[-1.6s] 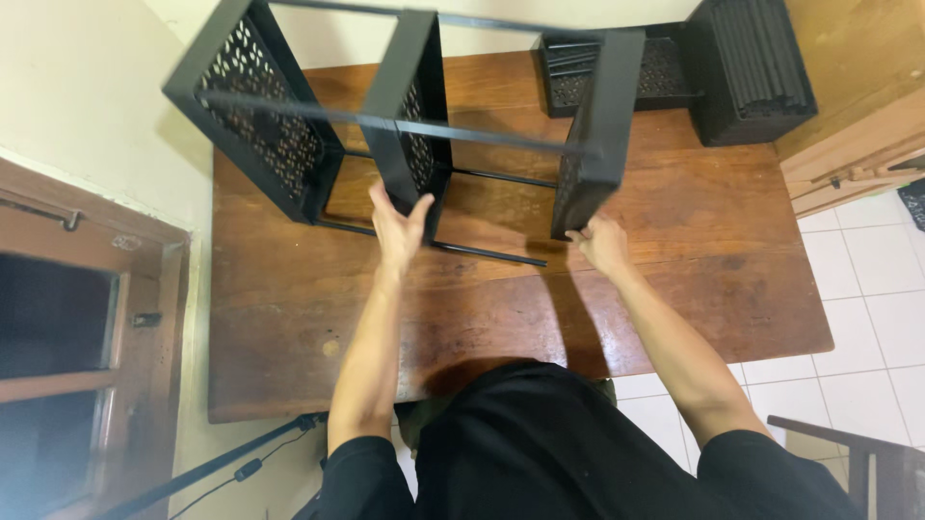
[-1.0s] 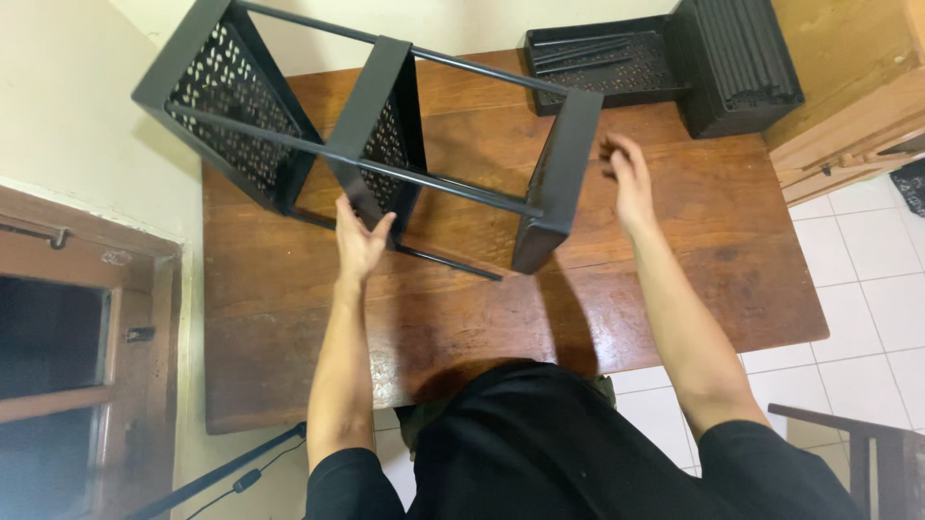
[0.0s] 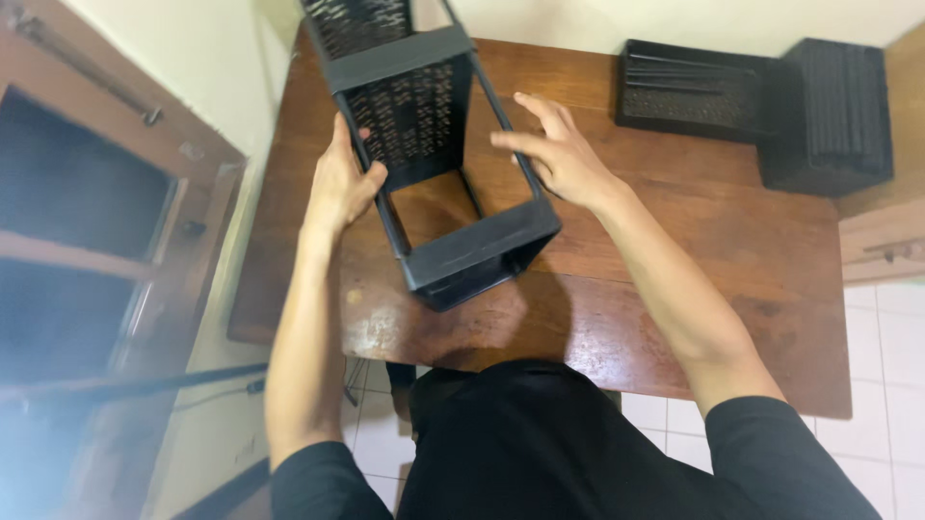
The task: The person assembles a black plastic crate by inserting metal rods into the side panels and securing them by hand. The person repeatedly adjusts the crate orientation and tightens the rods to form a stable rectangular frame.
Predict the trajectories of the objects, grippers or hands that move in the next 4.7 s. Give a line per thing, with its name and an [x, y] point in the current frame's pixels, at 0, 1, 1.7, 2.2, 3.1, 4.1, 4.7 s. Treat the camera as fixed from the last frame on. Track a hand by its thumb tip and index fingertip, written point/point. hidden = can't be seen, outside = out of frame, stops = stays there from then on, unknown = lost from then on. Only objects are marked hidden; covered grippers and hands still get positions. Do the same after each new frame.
black tiered rack with metal rods: [405, 94] [663, 206] [716, 225] [719, 232] [759, 195] [741, 196] [737, 191]
black perforated plastic tray: [481, 257] [469, 169] [524, 169] [526, 167] [552, 193] [548, 186] [546, 181]
left hand: [377, 163]/[344, 104] [486, 251]/[483, 217] [527, 259]/[537, 231] [536, 252]/[545, 228] [593, 296]/[594, 274] [582, 277]/[587, 260] [583, 270]/[587, 256]
right hand: [521, 157]/[492, 144] [523, 250]/[526, 234] [539, 266]/[553, 276] [551, 273]/[578, 268] [632, 285]/[643, 272] [672, 250]/[655, 284] [661, 261]/[638, 258]

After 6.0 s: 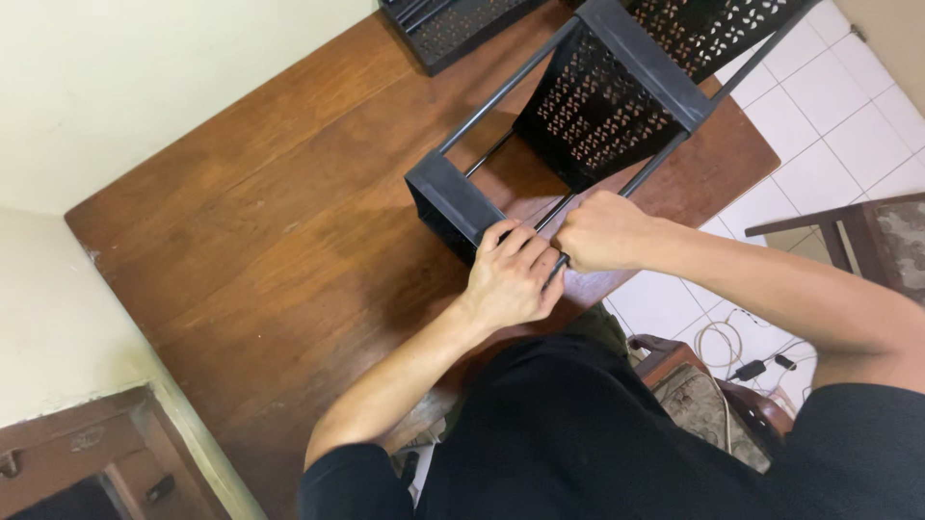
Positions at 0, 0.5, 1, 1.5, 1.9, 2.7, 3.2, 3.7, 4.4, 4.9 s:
black perforated plastic tray: [460, 214] [459, 217] [457, 209] [454, 210] [425, 245] [363, 294] [394, 261] [364, 153] [363, 103] [356, 100]
left hand: [561, 273]/[550, 258] [561, 268]/[550, 253] [560, 263]/[553, 241] [556, 264]/[550, 245] [504, 304]/[498, 291] [205, 322]/[214, 320] [323, 351]/[308, 333] [317, 223]/[307, 224] [330, 178]/[298, 170] [395, 182]/[381, 145]
right hand: [580, 262]/[585, 253] [569, 233]/[561, 201] [609, 180]/[605, 212] [596, 178]/[605, 216] [588, 185]/[596, 224] [479, 280]/[461, 235] [466, 179]/[468, 180] [466, 147]/[456, 131] [454, 142]/[444, 109] [607, 141]/[591, 131]

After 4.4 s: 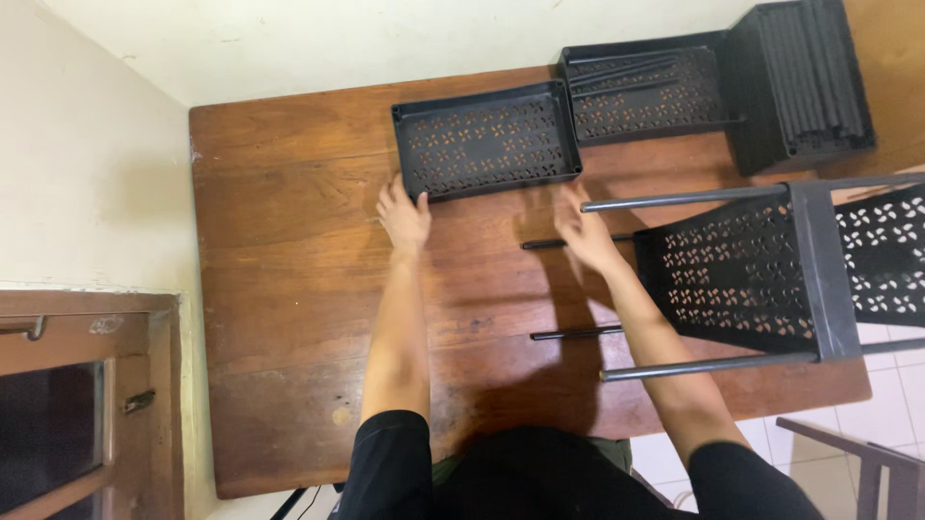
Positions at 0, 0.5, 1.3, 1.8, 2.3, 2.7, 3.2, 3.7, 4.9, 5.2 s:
black tiered rack with metal rods: [773, 272] [773, 272] [744, 259] [733, 261] [655, 297] [621, 270] [600, 261] [596, 268] [507, 238] [486, 261]
black perforated plastic tray: [487, 140] [482, 134] [472, 100] stops
left hand: [425, 194]/[400, 175] [481, 222]/[485, 184] [493, 178]/[479, 138] [525, 142]/[527, 125] [560, 243]/[588, 202] [610, 385]/[598, 347] [606, 364]/[561, 364] [597, 371]/[558, 353] [358, 294]/[346, 278] [338, 316]/[325, 301]
right hand: [559, 222]/[563, 186] [736, 333]/[722, 311] [721, 190]/[717, 172] [709, 188]/[709, 171] [668, 331]/[664, 265] [611, 379]/[600, 315] [588, 371]/[593, 339] [586, 381]/[592, 349] [689, 269]/[677, 261] [640, 287]/[634, 292]

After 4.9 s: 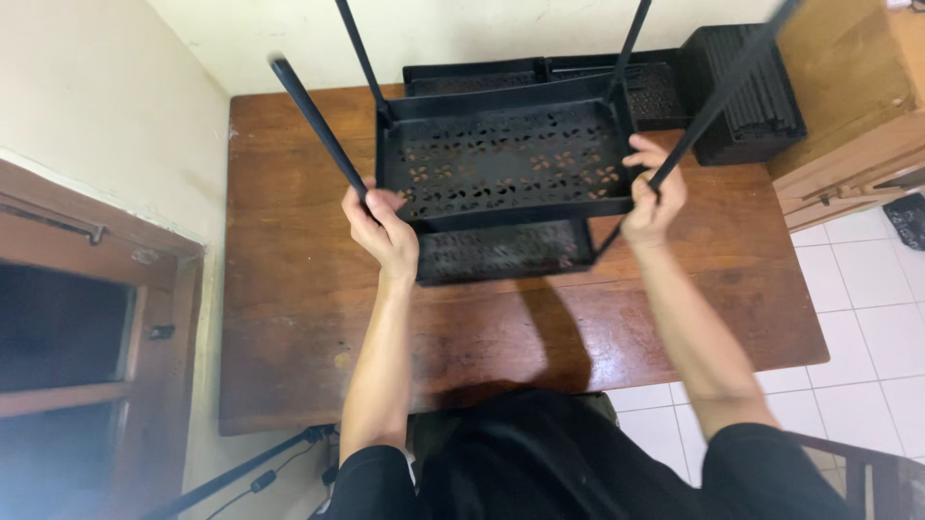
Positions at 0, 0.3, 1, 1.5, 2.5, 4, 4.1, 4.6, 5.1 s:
black tiered rack with metal rods: [499, 162] [481, 187] [465, 202] [471, 212] [478, 252] [456, 245] [455, 245] [458, 243] [462, 242]
left hand: [375, 197]/[366, 186] [356, 219]/[346, 207] [590, 284]/[577, 262] [584, 282]/[562, 267] [566, 295]/[549, 292] [500, 327]/[482, 319] stops
right hand: [644, 181]/[636, 181] [608, 207]/[604, 216] [596, 281]/[616, 275] [584, 244]/[606, 260] [569, 274]/[588, 277] [507, 319]/[525, 310] [506, 330]/[524, 328] [518, 318]/[533, 311] [532, 317]/[544, 308]

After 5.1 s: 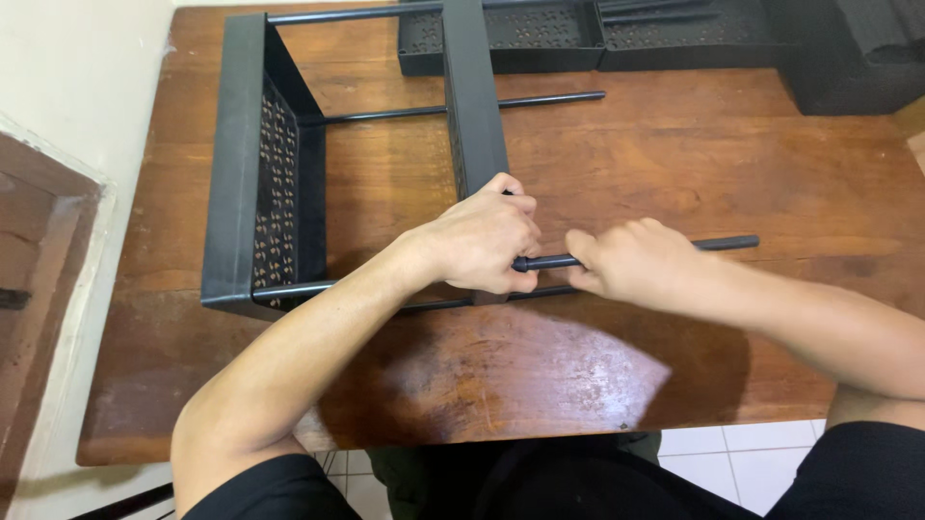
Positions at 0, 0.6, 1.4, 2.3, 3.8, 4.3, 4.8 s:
black tiered rack with metal rods: [471, 142] [474, 153] [432, 184] [455, 164] [591, 160] [597, 158] [610, 154]
left hand: [528, 283]/[501, 274] [531, 283]/[506, 273] [452, 195]/[434, 176] [464, 182]/[451, 159] [736, 302]/[721, 284] [737, 299]/[721, 286] [724, 311]/[720, 278]
right hand: [577, 274]/[595, 261] [582, 269]/[600, 249] [482, 235]/[499, 228] [496, 226]/[517, 212] [862, 227]/[829, 269] [876, 229]/[844, 270] [770, 303]/[780, 265]

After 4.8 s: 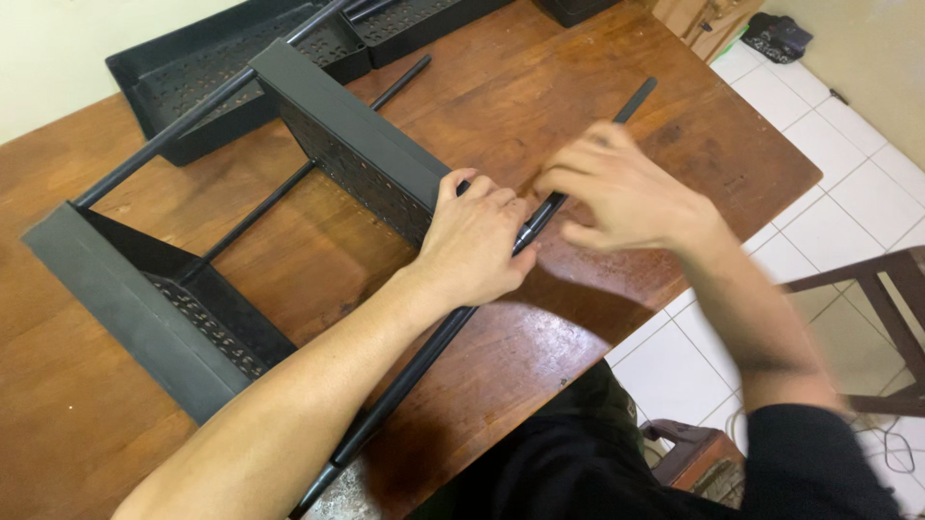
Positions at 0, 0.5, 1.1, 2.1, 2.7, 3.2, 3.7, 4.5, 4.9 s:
black tiered rack with metal rods: [358, 166] [361, 169] [363, 161] [354, 167] [357, 174] [346, 174] [318, 211] [114, 333] [93, 324]
left hand: [529, 250]/[515, 221] [529, 258]/[520, 233] [530, 261]/[521, 232] [530, 260]/[517, 237] [533, 262]/[518, 244] [528, 260]/[519, 229] [457, 330]/[427, 303] [132, 341]/[68, 355] [94, 344]/[39, 358]
right hand: [557, 224]/[545, 189] [533, 226]/[558, 212] [512, 204]/[545, 207] [599, 131]/[603, 180] [616, 140]/[608, 183] [607, 145]/[585, 158] [495, 305]/[501, 286] [179, 380]/[218, 364] [157, 388]/[196, 371]

